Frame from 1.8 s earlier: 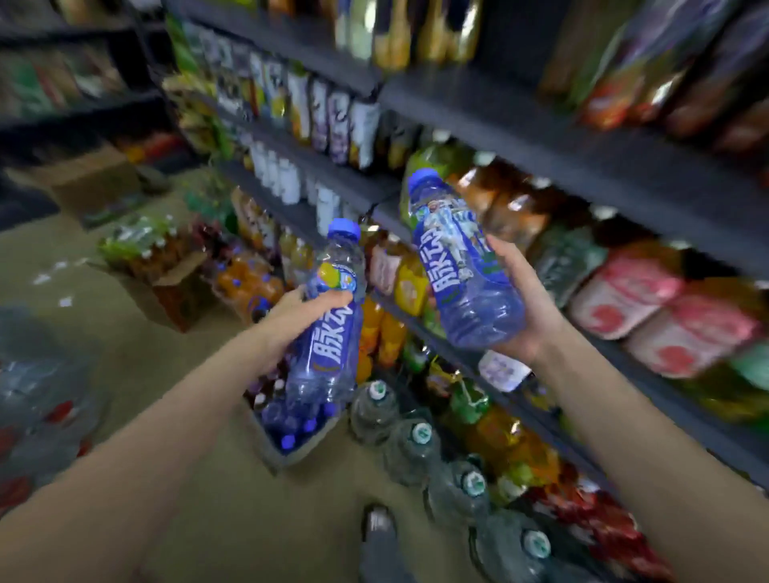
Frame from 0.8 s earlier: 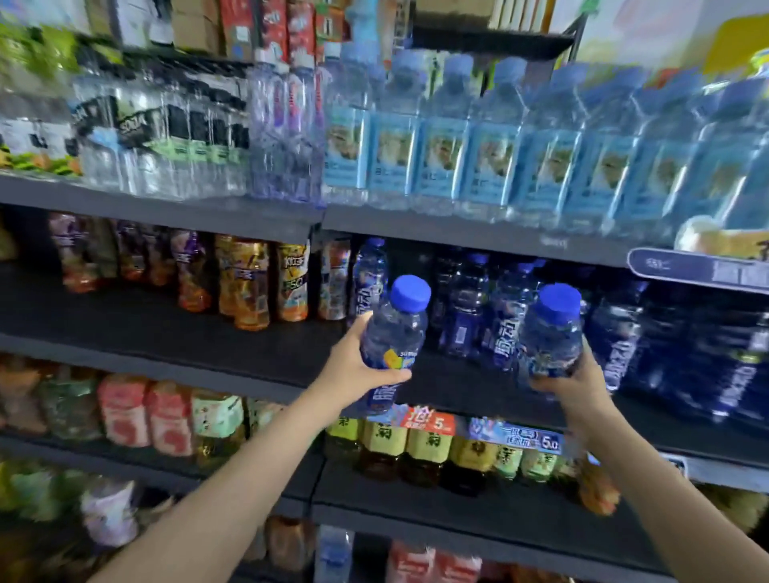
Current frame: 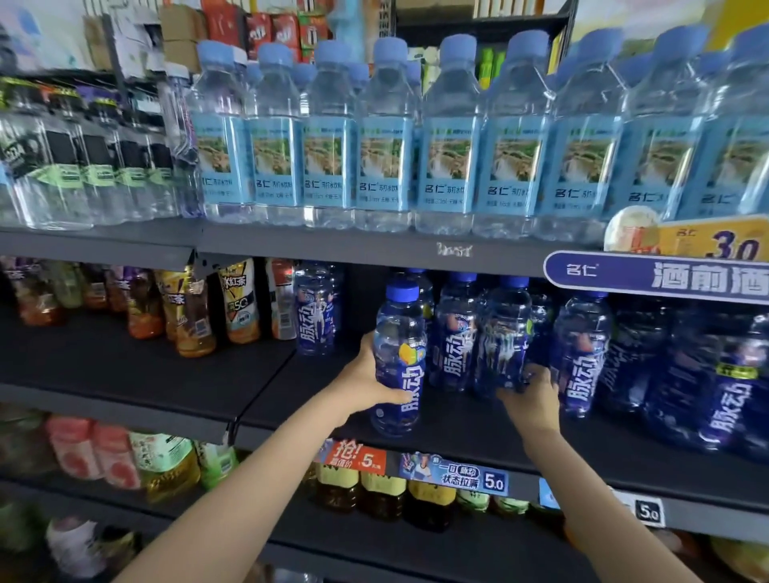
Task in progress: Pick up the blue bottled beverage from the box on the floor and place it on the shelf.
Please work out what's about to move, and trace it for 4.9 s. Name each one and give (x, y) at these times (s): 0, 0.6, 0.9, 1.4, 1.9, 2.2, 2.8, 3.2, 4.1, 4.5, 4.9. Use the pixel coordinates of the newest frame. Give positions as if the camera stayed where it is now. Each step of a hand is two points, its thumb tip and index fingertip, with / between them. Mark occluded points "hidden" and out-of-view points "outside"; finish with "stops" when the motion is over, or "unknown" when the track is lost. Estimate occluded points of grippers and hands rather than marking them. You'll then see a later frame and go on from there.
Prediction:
blue drink bottle with yellow fruit label: (399, 358) (488, 351) (476, 350) stops
blue drink bottle: (503, 339) (519, 334) stops
left hand: (413, 394)/(391, 338) (489, 381)/(454, 342) (322, 394)/(317, 371) outside outside outside outside outside outside outside outside
right hand: (500, 390)/(523, 367) (525, 404)/(543, 374) (415, 381)/(416, 349) outside outside outside outside outside outside outside outside

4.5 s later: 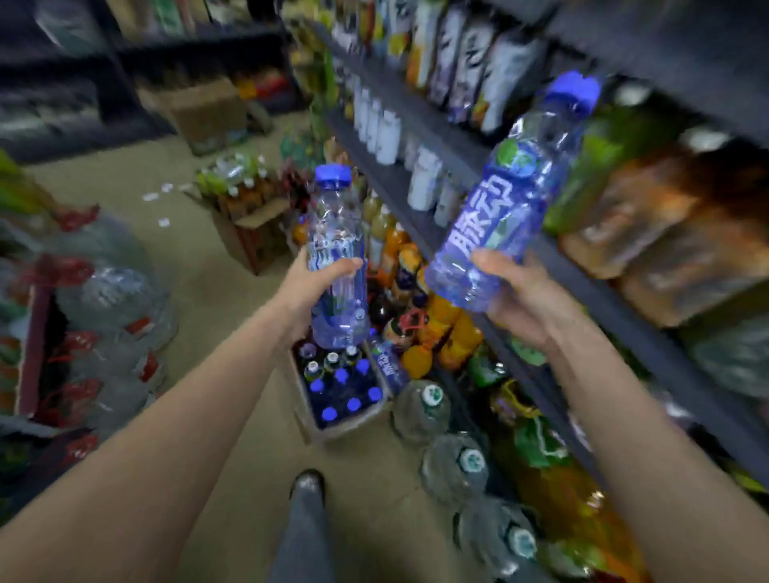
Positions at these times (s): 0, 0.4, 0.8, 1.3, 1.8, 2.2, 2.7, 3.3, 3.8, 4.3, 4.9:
blue drink bottle with patterned label: (336, 258) outside hidden hidden hidden hidden hidden hidden hidden hidden hidden

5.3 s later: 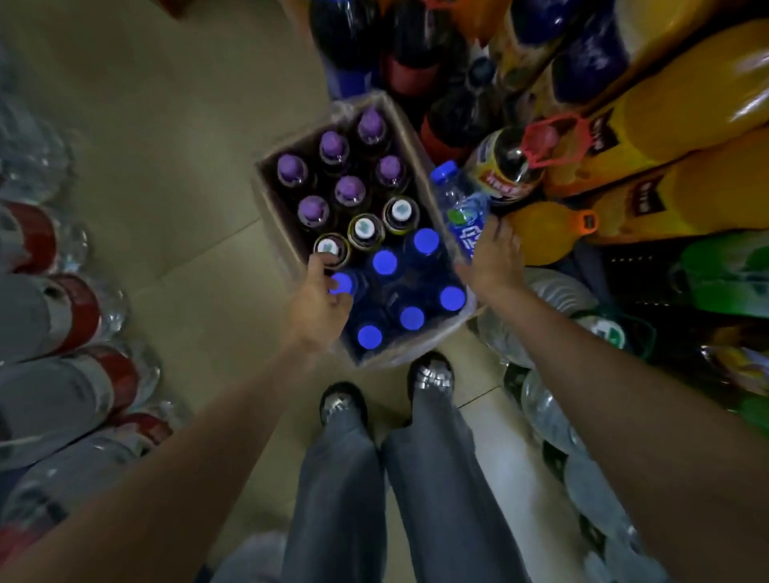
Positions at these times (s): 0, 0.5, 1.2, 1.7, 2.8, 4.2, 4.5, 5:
blue drink bottle with lime label: (465, 214) (412, 263) (326, 315) hidden hidden hidden hidden hidden
left hand: (348, 293)/(335, 263) (406, 270)/(383, 252) (346, 311)/(315, 281) unknown
right hand: (454, 261)/(493, 215) (399, 304)/(413, 259) (384, 284)/(399, 242) unknown

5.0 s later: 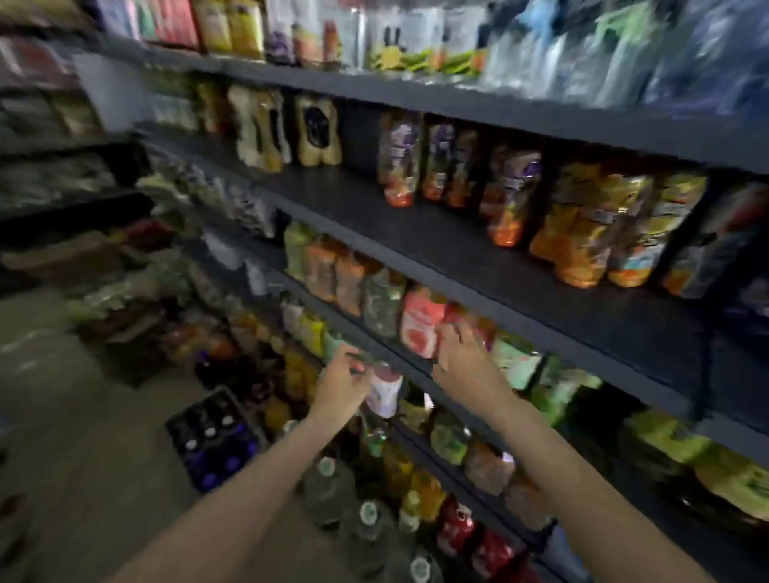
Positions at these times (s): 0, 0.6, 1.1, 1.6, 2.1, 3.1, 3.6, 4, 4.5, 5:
blue drink bottle: (219, 468) (219, 468) (219, 468) (214, 454) (146, 447) (112, 311) (351, 232) outside outside outside
blue drink bottle: (208, 484) (208, 484) (208, 484) (208, 484) (208, 484) (165, 296) (434, 251) outside outside outside
left hand: (364, 373)/(357, 355) (98, 427)/(92, 419) (144, 442)/(145, 433) (165, 475)/(167, 462) (162, 439)/(153, 445) (141, 306)/(131, 299) (378, 243)/(388, 208) outside outside outside
right hand: (434, 362)/(439, 326) (211, 399)/(218, 386) (208, 444)/(215, 435) (214, 458)/(218, 447) (177, 441)/(185, 434) (160, 283)/(182, 274) (474, 136)/(474, 161) outside outside outside

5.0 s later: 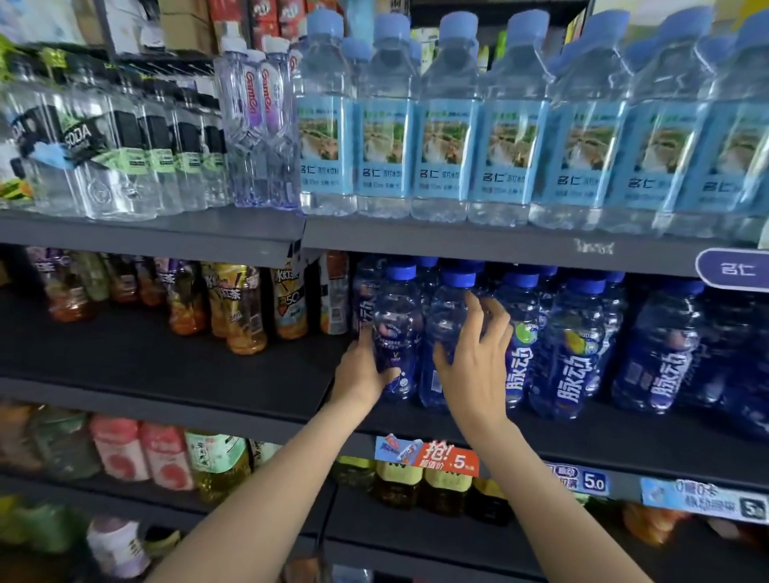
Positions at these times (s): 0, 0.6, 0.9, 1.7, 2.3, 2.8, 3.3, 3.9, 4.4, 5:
blue drink bottle with peach label: outside outside outside outside outside outside outside outside outside (204, 374)
blue drink bottle with peach label: outside outside outside outside outside outside outside outside outside (286, 416)
left hand: (397, 364)/(375, 325) outside outside outside outside outside outside outside outside (240, 419)/(251, 340)
right hand: (442, 347)/(464, 295) (60, 465)/(70, 421) outside outside outside outside outside outside outside (323, 313)/(377, 323)

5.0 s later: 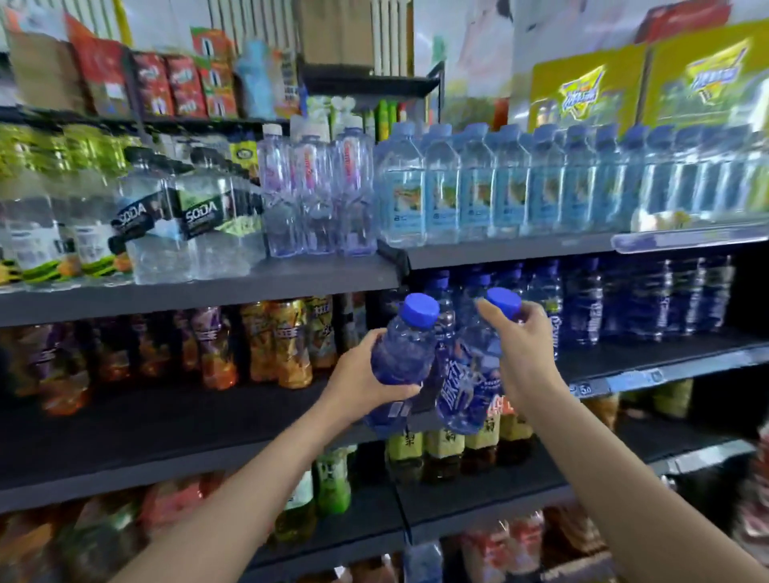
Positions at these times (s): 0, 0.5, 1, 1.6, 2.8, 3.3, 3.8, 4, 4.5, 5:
blue drink bottle with peach label: (400, 361) (507, 324) (573, 316) (607, 313) (662, 295) hidden hidden hidden hidden hidden
blue drink bottle with peach label: (477, 363) (574, 319) (596, 310) (602, 304) (633, 295) hidden hidden hidden hidden hidden
left hand: (419, 390)/(397, 340) (515, 350)/(493, 314) (570, 332)/(529, 314) (594, 340)/(550, 309) (550, 344)/(541, 326) outside unknown
right hand: (479, 297)/(496, 301) (576, 276)/(592, 281) (575, 305)/(588, 275) (597, 325)/(596, 303) (593, 305)/(598, 279) outside outside outside outside outside

